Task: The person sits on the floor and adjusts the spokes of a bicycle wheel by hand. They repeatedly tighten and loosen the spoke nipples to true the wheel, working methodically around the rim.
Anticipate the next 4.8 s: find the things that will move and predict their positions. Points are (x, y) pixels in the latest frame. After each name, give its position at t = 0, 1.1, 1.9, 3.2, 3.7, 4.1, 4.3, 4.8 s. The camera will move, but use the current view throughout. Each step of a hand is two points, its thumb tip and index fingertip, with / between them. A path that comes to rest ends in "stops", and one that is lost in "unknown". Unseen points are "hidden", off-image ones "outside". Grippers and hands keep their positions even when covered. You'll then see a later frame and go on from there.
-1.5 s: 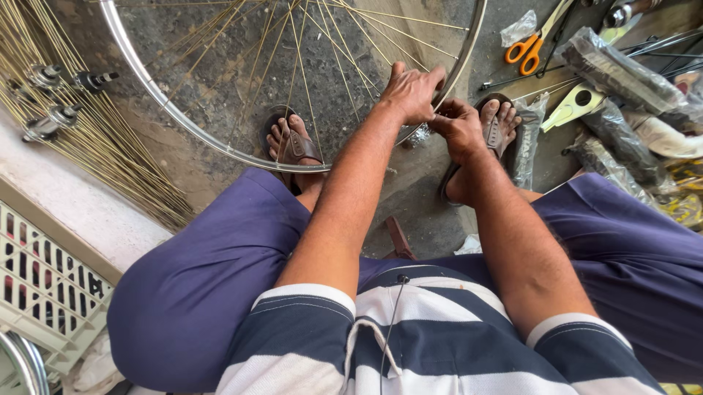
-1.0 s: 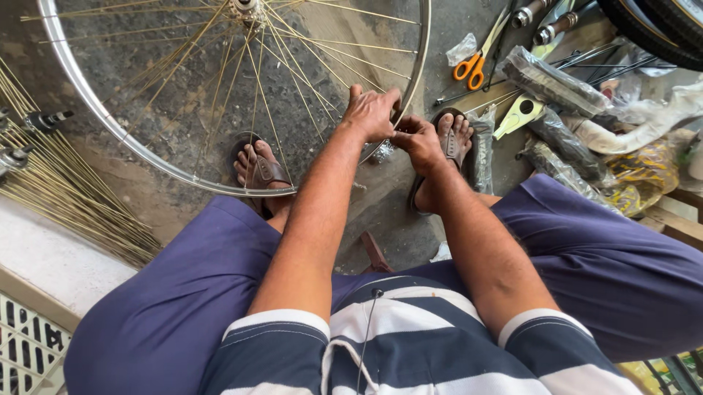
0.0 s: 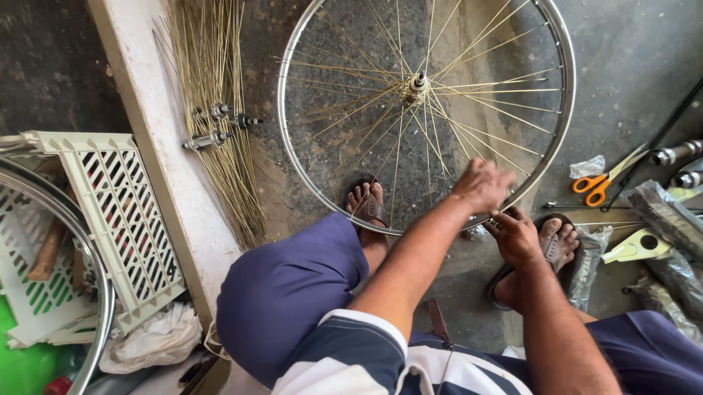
spoked bicycle wheel: (422, 88) (423, 97) (412, 97) (406, 98) (403, 111) stops
left hand: (501, 180)/(505, 184) (393, 143)/(387, 138) (448, 178)/(439, 174) (491, 187)/(482, 191) stops
right hand: (499, 213)/(497, 202) (502, 200)/(501, 199) (468, 222)/(471, 224) (508, 209)/(506, 202) (501, 215)/(500, 209) (501, 212)/(507, 211) (505, 213)/(505, 208) (502, 208)/(501, 208)

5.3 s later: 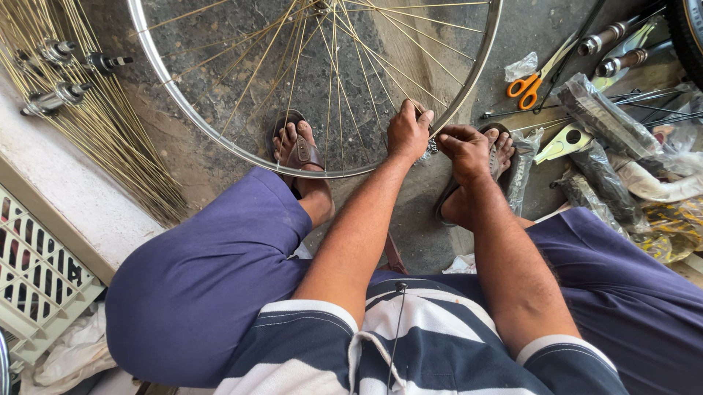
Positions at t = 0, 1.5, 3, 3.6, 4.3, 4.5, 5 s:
left hand: (431, 111)/(420, 111) (430, 111)/(420, 109) (432, 99)/(418, 107) (430, 98)/(417, 105) (429, 99)/(417, 107) (431, 99)/(418, 105) (413, 116)/(400, 87)

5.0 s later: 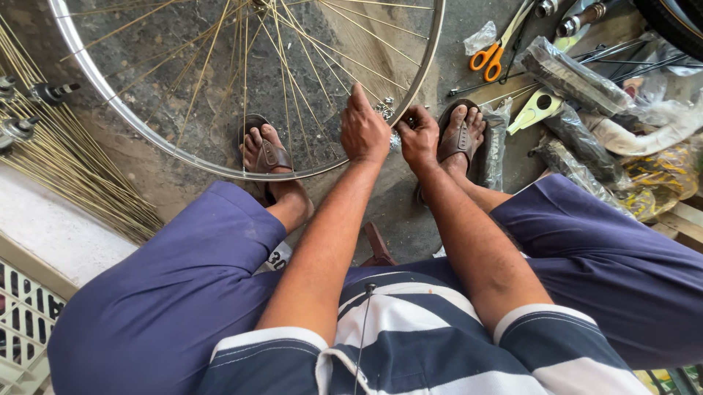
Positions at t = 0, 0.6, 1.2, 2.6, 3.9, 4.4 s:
spoked bicycle wheel: (253, 24) (246, 22) (254, 30) (253, 32) (259, 34) (264, 34)
left hand: (371, 108)/(352, 81) (352, 113)/(342, 113) (381, 112)/(374, 108) (387, 121)/(391, 109) (377, 123)/(376, 122) (379, 122)/(378, 124)
right hand: (397, 120)/(400, 116) (397, 124)/(396, 115) (396, 126)/(400, 122) (391, 126)/(392, 122) stops

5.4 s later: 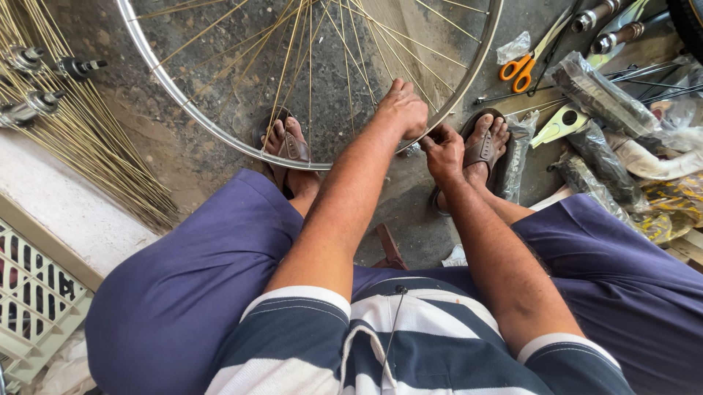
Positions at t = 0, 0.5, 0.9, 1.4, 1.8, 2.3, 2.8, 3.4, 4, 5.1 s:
spoked bicycle wheel: (310, 22) (312, 22) (312, 19) (314, 2) outside outside outside outside outside outside
left hand: (409, 126)/(406, 128) (416, 127)/(417, 125) (416, 124)/(411, 122) (418, 121)/(413, 120) (423, 132)/(418, 118) (429, 126)/(426, 117) (436, 120)/(433, 115) (319, 28)/outside (274, 20)/(267, 2) (385, 134)/(375, 128)
right hand: (422, 135)/(425, 133) (422, 136)/(425, 132) (420, 134)/(425, 130) (421, 133)/(426, 126) (420, 135)/(425, 126) (426, 138)/(433, 132) (446, 127)/(436, 128) (436, 116)/(433, 134) (435, 123)/(438, 131) (448, 128)/(458, 125)

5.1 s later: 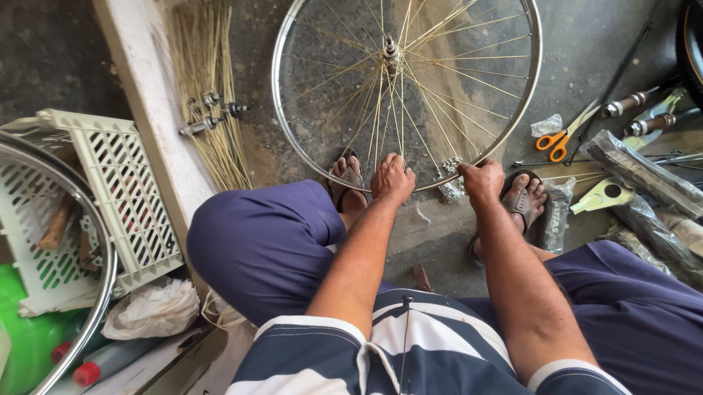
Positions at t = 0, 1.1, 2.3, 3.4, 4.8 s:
spoked bicycle wheel: (400, 57) (345, 58) (359, 67) (365, 80) (365, 80)
left hand: (409, 167)/(402, 163) (430, 143)/(417, 142) (442, 146)/(432, 140) stops
right hand: (462, 167)/(472, 169) (449, 176)/(450, 171) (453, 156)/(454, 163) (448, 162)/(450, 157) (451, 156)/(454, 154)

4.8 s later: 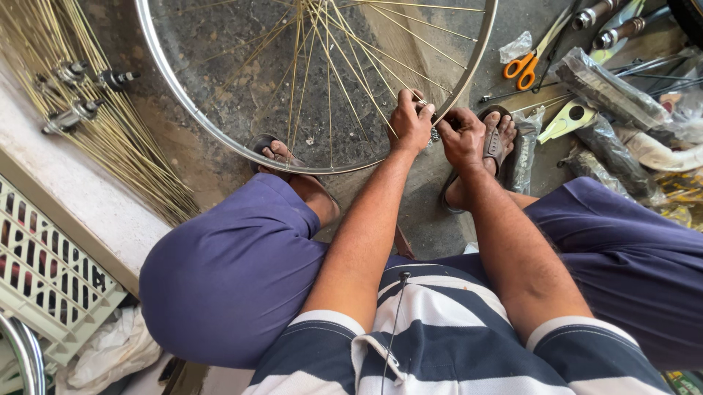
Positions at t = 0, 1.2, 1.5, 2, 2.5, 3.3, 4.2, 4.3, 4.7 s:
spoked bicycle wheel: (316, 23) (307, 0) outside (307, 4) (314, 12) stops

